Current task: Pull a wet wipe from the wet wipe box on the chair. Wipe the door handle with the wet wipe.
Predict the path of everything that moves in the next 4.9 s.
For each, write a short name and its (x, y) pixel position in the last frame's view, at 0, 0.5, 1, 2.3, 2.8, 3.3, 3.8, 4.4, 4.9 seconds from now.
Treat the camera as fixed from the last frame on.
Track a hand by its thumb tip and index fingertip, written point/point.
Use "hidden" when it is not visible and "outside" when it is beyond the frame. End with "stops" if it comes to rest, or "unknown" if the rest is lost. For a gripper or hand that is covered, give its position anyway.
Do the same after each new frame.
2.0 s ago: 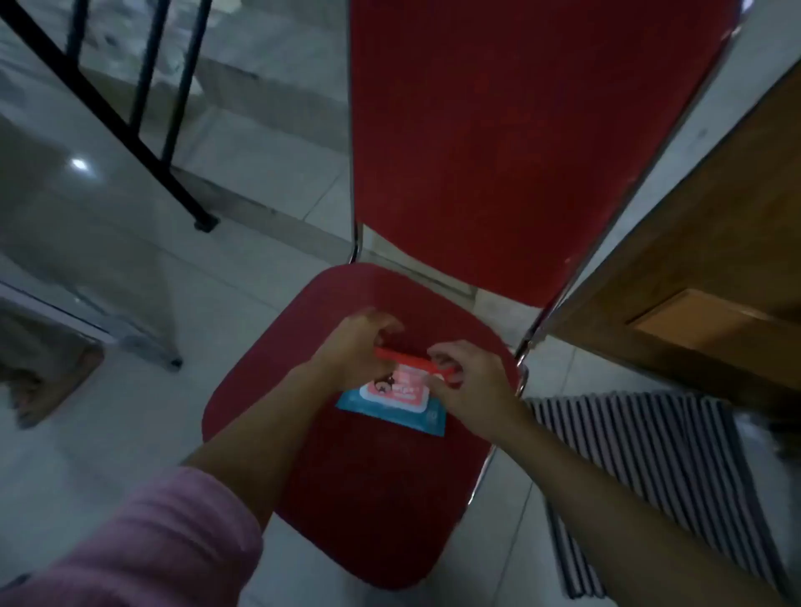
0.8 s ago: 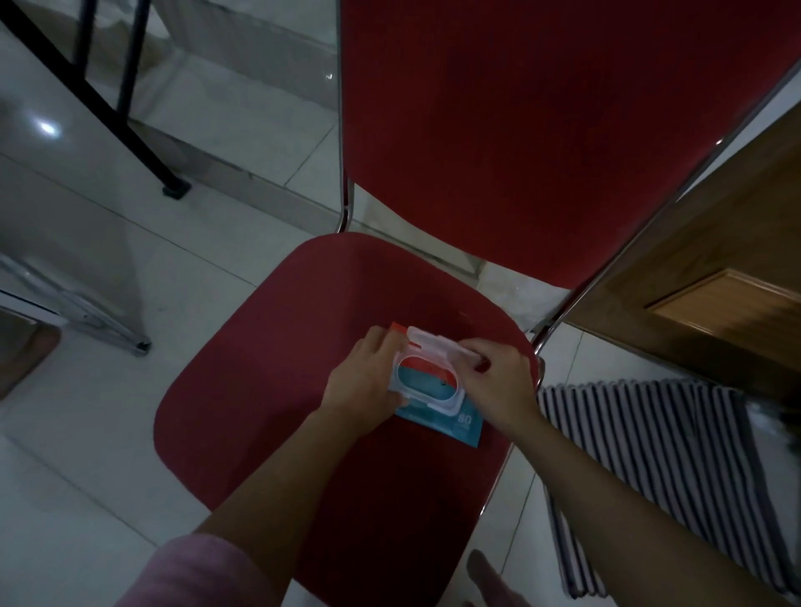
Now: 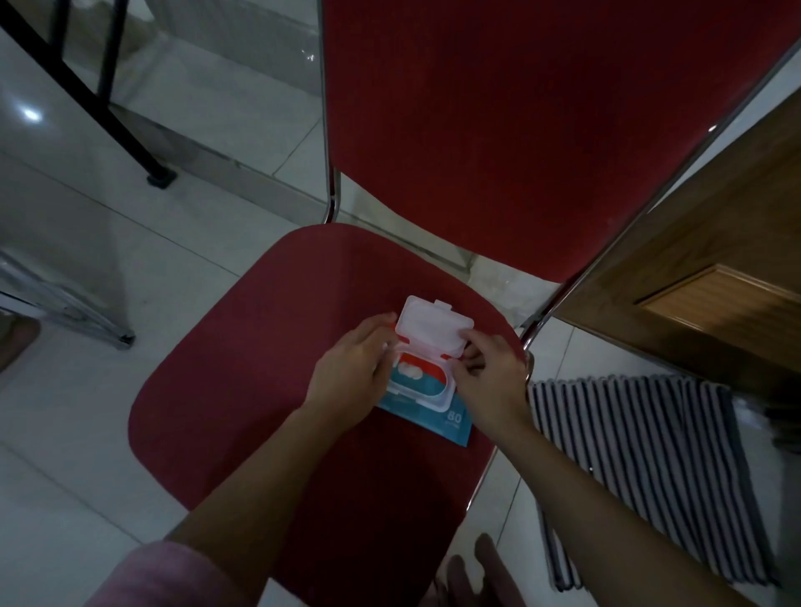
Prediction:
red and teal wet wipe pack: (422, 384) (395, 384) (420, 389) (421, 386) (444, 392) (674, 527) hidden hidden hidden
white wet wipe: (411, 370) (395, 361) (418, 346) (464, 452) (490, 442) outside hidden hidden hidden
left hand: (394, 348)/(397, 341) (381, 334)/(400, 350) (383, 339)/(397, 346) (405, 377)/(382, 349) (414, 376)/(404, 347) outside unknown
right hand: (452, 359)/(457, 328) (406, 367)/(402, 362) (433, 323)/(428, 324) (470, 413)/(432, 392) (499, 405)/(469, 385) outside unknown

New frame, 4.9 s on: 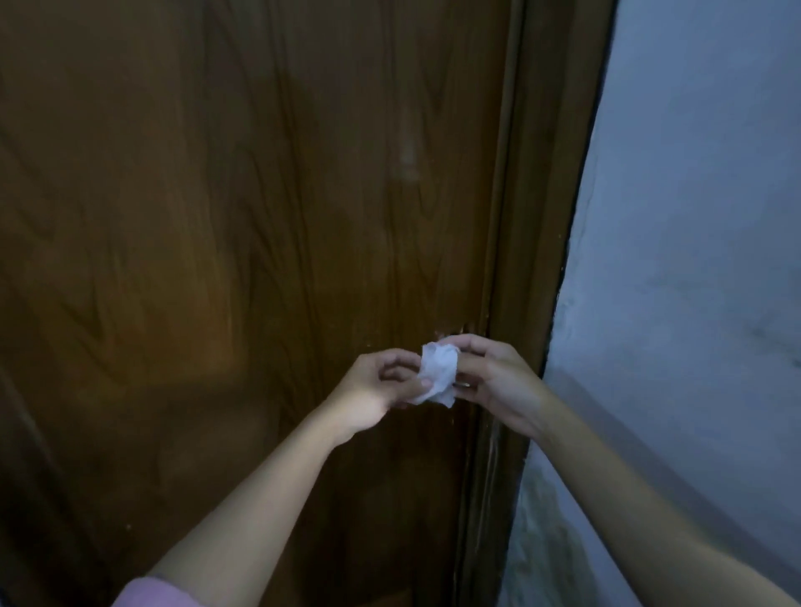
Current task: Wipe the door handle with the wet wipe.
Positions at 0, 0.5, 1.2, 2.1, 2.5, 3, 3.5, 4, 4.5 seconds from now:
white wet wipe: (438, 373) (439, 347) (472, 368) (464, 357) (459, 363) (465, 363) (479, 371) (477, 370) (460, 363)
left hand: (436, 384)/(431, 361) (435, 337)/(445, 333) (467, 376)/(446, 326) stops
right hand: (443, 360)/(428, 348) (438, 350)/(432, 321) (478, 380)/(468, 357) (473, 383)/(469, 345) (473, 383)/(463, 350) (469, 371)/(468, 340) (468, 368)/(476, 346) (471, 370)/(469, 349) (467, 374)/(454, 345)

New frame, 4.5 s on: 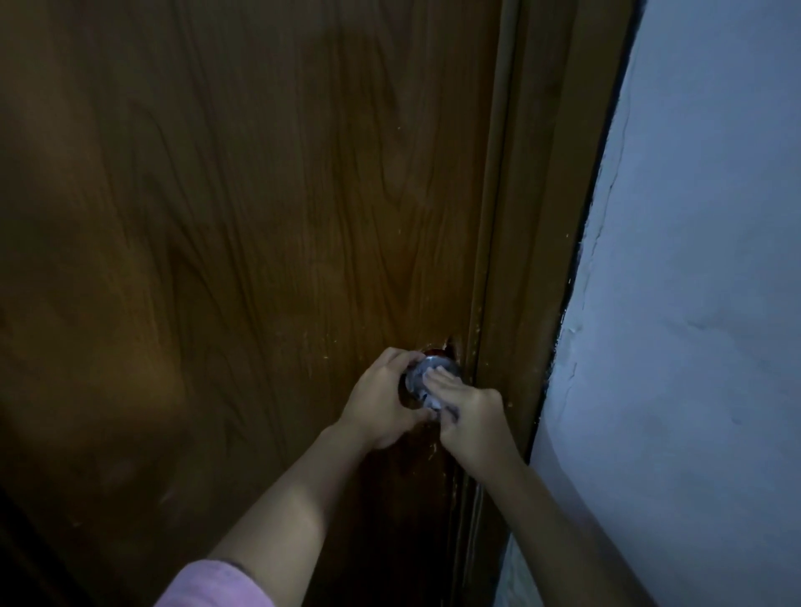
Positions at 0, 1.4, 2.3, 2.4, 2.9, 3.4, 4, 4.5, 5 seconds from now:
white wet wipe: (433, 393) (452, 397) (404, 428) (391, 411) (419, 384) (433, 396) (443, 397) (442, 376) (424, 419)
left hand: (437, 409)/(426, 349) (435, 411)/(424, 352) (400, 425)/(403, 414) (385, 407)/(386, 397) (417, 396)/(421, 387) (428, 403)/(427, 386) (433, 416)/(441, 394) (437, 385)/(440, 378) (427, 411)/(442, 400)
right hand: (440, 408)/(428, 370) (439, 413)/(445, 374) (414, 414)/(403, 419) (437, 405)/(438, 408) (453, 401)/(446, 374) (452, 408)/(447, 376) (459, 410)/(446, 378) (454, 412)/(447, 369) (450, 402)/(446, 367)

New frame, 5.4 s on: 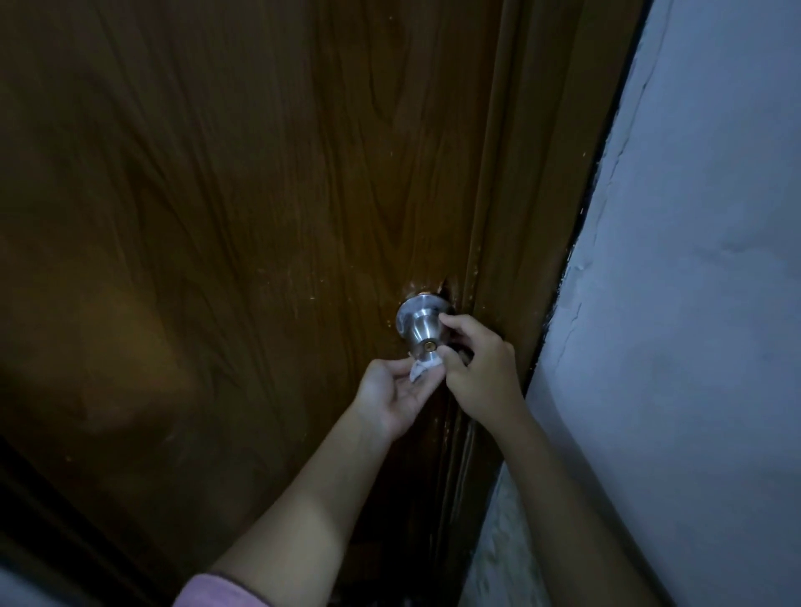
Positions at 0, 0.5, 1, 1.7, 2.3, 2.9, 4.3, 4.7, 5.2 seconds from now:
white wet wipe: (424, 367) (414, 357) (393, 350) (438, 327) (424, 298) (431, 292) (447, 320) (431, 313) (454, 331)
brown wooden door: (257, 275) (257, 275) (257, 275) (257, 275) (257, 275) (251, 248) (247, 261) stops
left hand: (423, 362)/(441, 353) (415, 364)/(415, 355) (400, 360)/(394, 351) (395, 348)/(388, 319) (435, 347)/(414, 287) (436, 337)/(416, 285) (441, 367)/(418, 311) (440, 363)/(420, 311) (440, 360)/(421, 307)
right hand: (444, 348)/(438, 314) (446, 354)/(438, 319) (442, 355)/(439, 317) (433, 339)/(435, 319) (429, 314)/(429, 301) (428, 301)/(431, 289) (452, 318)/(449, 314) (443, 312)/(441, 308) (433, 335)/(456, 315)

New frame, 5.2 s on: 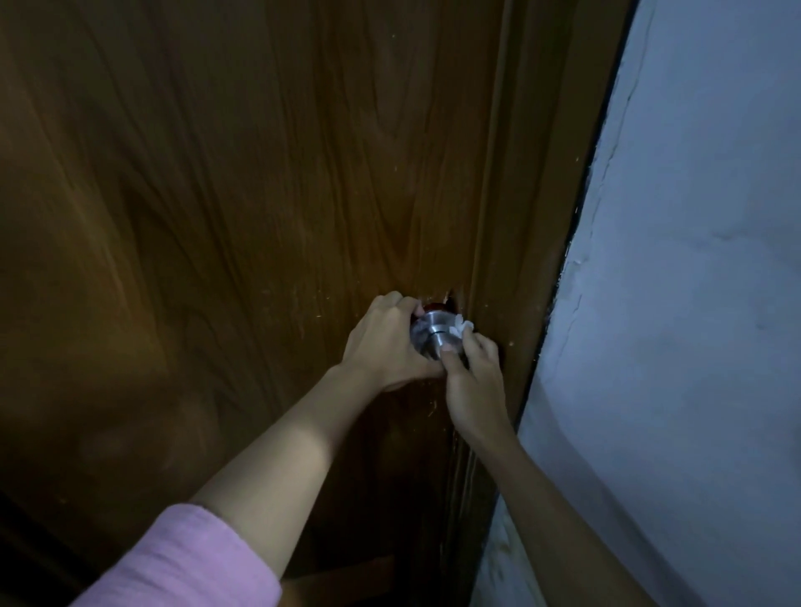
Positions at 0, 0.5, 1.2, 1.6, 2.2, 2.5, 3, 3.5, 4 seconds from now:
white wet wipe: (462, 330) (466, 333) (457, 322) (466, 332) hidden hidden hidden hidden (411, 347)
left hand: (453, 359)/(427, 310) (455, 361)/(426, 310) (453, 360)/(428, 311) (452, 361)/(427, 307) (423, 334)/(431, 309) (409, 344)/(424, 307) (419, 348)/(432, 353) (429, 347)/(446, 344) (414, 355)/(424, 346)
right hand: (443, 335)/(460, 315) (464, 336)/(447, 329) (455, 331)/(461, 308) (480, 333)/(459, 327) (474, 345)/(429, 347) (459, 337)/(423, 340) (458, 337)/(424, 345) (461, 326)/(447, 332) (422, 360)/(431, 315)

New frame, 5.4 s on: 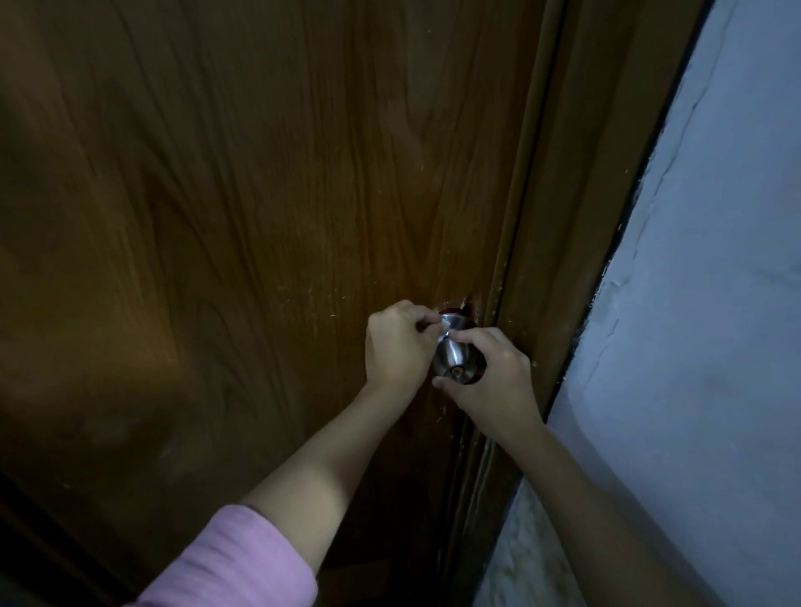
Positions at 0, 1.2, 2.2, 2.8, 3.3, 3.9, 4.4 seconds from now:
white wet wipe: (443, 324) (462, 324) (427, 335) (423, 339) (426, 351) (450, 338) (473, 326)
left hand: (441, 317)/(440, 313) (424, 358)/(454, 329) (418, 351)/(424, 343) (418, 353)/(421, 345) (417, 369)/(437, 360) (425, 340)/(451, 353) (462, 343)/(448, 360)
right hand: (435, 382)/(448, 334) (432, 382)/(466, 329) (431, 385)/(469, 331) (431, 382)/(465, 333) (442, 389)/(476, 326) (456, 383)/(467, 339) (451, 365)/(467, 310)

